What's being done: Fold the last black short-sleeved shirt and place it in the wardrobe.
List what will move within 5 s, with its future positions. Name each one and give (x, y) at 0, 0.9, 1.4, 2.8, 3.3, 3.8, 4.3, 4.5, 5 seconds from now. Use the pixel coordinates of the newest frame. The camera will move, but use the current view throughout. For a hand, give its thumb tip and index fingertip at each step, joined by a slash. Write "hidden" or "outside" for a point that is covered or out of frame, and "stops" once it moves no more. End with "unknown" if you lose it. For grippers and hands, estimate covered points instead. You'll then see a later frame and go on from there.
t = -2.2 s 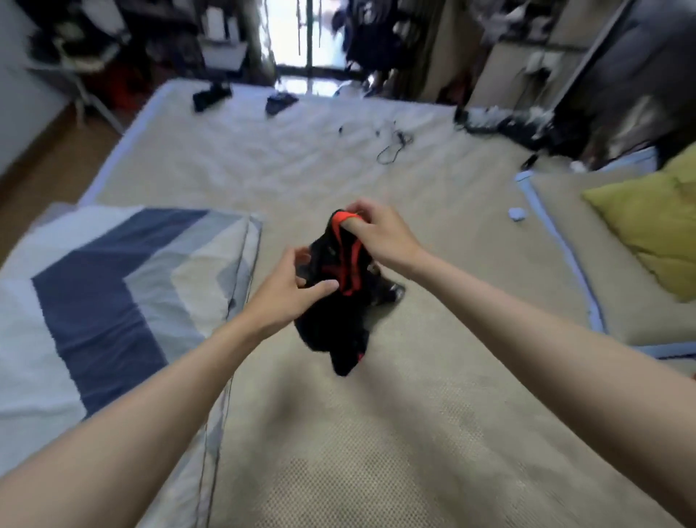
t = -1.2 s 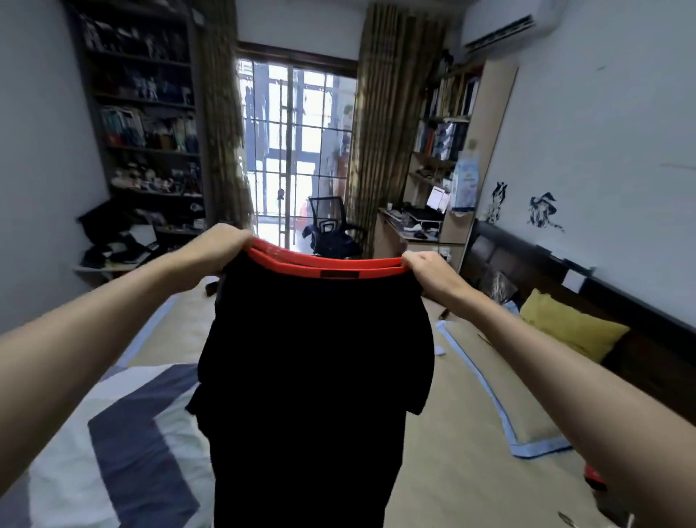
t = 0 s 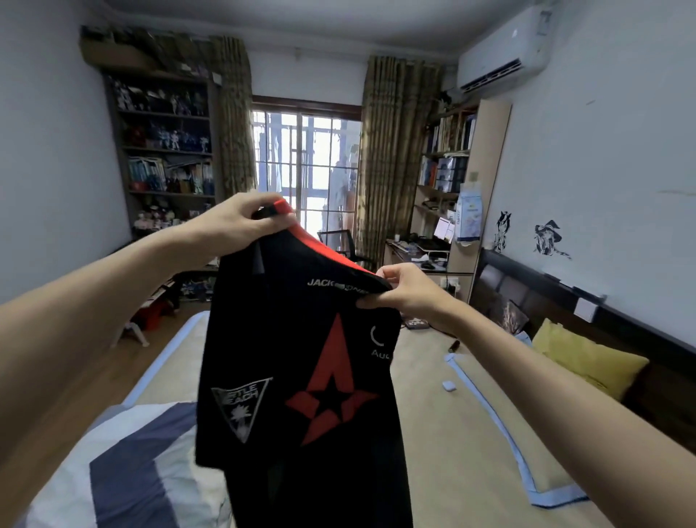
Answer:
black jersey with red collar and star logo: (310, 392) (319, 370) (359, 434) outside outside outside outside outside outside
left hand: (296, 215)/(294, 227) (292, 238)/(295, 249) (326, 302)/(324, 298) outside outside (340, 521)/outside (314, 498)/(304, 507) (309, 505)/(302, 520) (311, 455)/(298, 463)
right hand: (358, 306)/(374, 301) (399, 281)/(401, 292) (422, 315)/(418, 318) outside outside (397, 518)/outside (364, 508)/(378, 524) (365, 519)/outside (355, 449)/(361, 458)

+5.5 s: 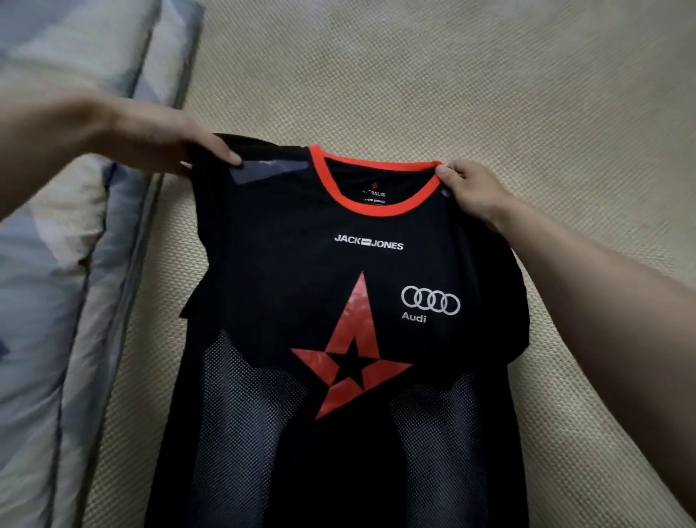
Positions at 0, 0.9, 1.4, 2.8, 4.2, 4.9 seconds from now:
black jersey with red collar and star logo: (348, 370) (330, 372) (325, 373) (330, 395) (342, 401) (347, 406)
left hand: (243, 177)/(248, 187) (180, 194)/(208, 190) (137, 220)/(122, 235) (481, 333)/(481, 288) (492, 261)/(486, 226) (494, 223)/(481, 213)
right hand: (438, 167)/(437, 184) (209, 177)/(221, 164) (199, 162)/(196, 157) (524, 292)/(538, 268) (575, 315)/(569, 313) (578, 343)/(576, 321)

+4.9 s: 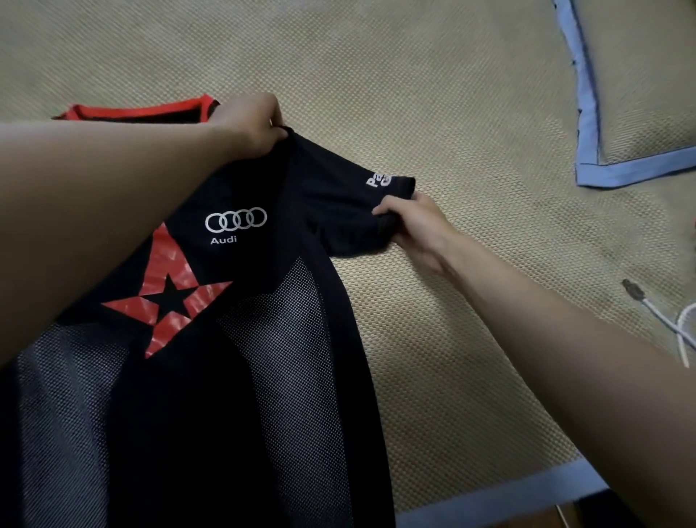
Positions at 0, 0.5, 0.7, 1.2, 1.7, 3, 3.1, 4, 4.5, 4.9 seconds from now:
black jersey with red collar and star logo: (179, 332) (173, 333) (170, 341) (164, 348) (162, 357) (155, 364) (166, 360) (253, 347) (247, 335) (247, 330)
left hand: (283, 129)/(274, 123) (297, 209)/(296, 169) (276, 280)/(265, 232) (26, 513)/outside outside (138, 292)/(186, 239) (161, 283)/(211, 228) (144, 187)/(163, 174) (138, 183)/(176, 153) (149, 188)/(179, 165)
right hand: (374, 212)/(377, 198) (388, 217)/(411, 195) (359, 233)/(384, 226) (327, 421)/(356, 417) (344, 483)/(360, 468) (138, 233)/(128, 242) (172, 215)/(172, 223) (346, 212)/(342, 208) (353, 198)/(348, 201) (358, 190)/(359, 192)

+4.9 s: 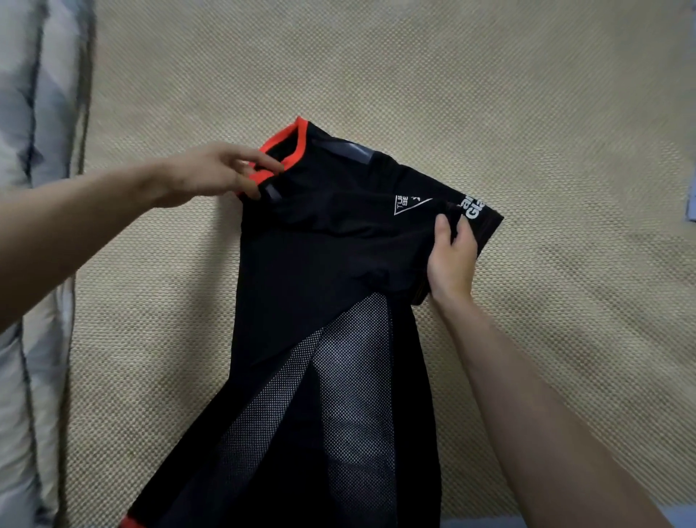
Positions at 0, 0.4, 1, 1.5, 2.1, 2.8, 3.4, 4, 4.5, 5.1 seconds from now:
black jersey with red collar and star logo: (326, 332) (331, 329) (332, 334) (329, 339) (325, 365) (312, 447) (330, 470) (355, 399) (356, 367) (352, 342)
left hand: (258, 199)/(283, 179) (285, 107)/(279, 105) (299, 129)/(292, 119) (346, 290)/(343, 276) (263, 434)/(229, 402) outside outside outside (366, 364)/(357, 358) (416, 291)/(393, 296)
right hand: (442, 212)/(440, 210) (474, 204)/(468, 199) (439, 240)/(474, 235) (456, 268)/(490, 248) (329, 430)/(336, 432) outside outside outside (418, 386)/(418, 393) (423, 354)/(428, 371)

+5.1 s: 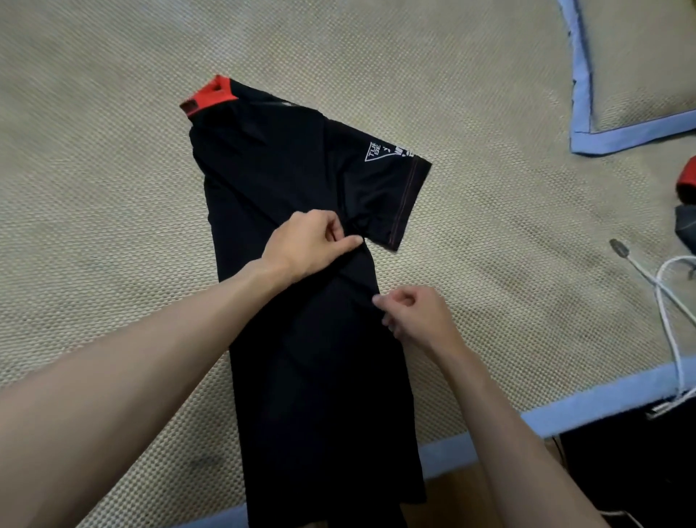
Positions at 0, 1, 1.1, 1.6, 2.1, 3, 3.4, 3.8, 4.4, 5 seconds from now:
black jersey with red collar and star logo: (304, 299) (304, 281) (303, 282) (304, 284) (306, 285) (287, 194) (289, 279) (305, 317) (313, 369) (314, 386)
left hand: (360, 235)/(338, 245) (223, 83)/(223, 89) (235, 73)/(231, 89) (291, 99)/(284, 80) (319, 159)/(293, 120) outside (220, 238)/(244, 184) (244, 304)/(252, 281) (245, 367)/(244, 350) (294, 363)/(281, 306)
right hand: (375, 297)/(382, 312) (432, 152)/(432, 153) (427, 153)/(429, 154) (398, 181)/(422, 161) (374, 157)/(382, 125) (312, 30)/(317, 8) (365, 174)/(350, 148) (341, 252)/(332, 216) (374, 331)/(378, 314) (328, 356)/(340, 303)

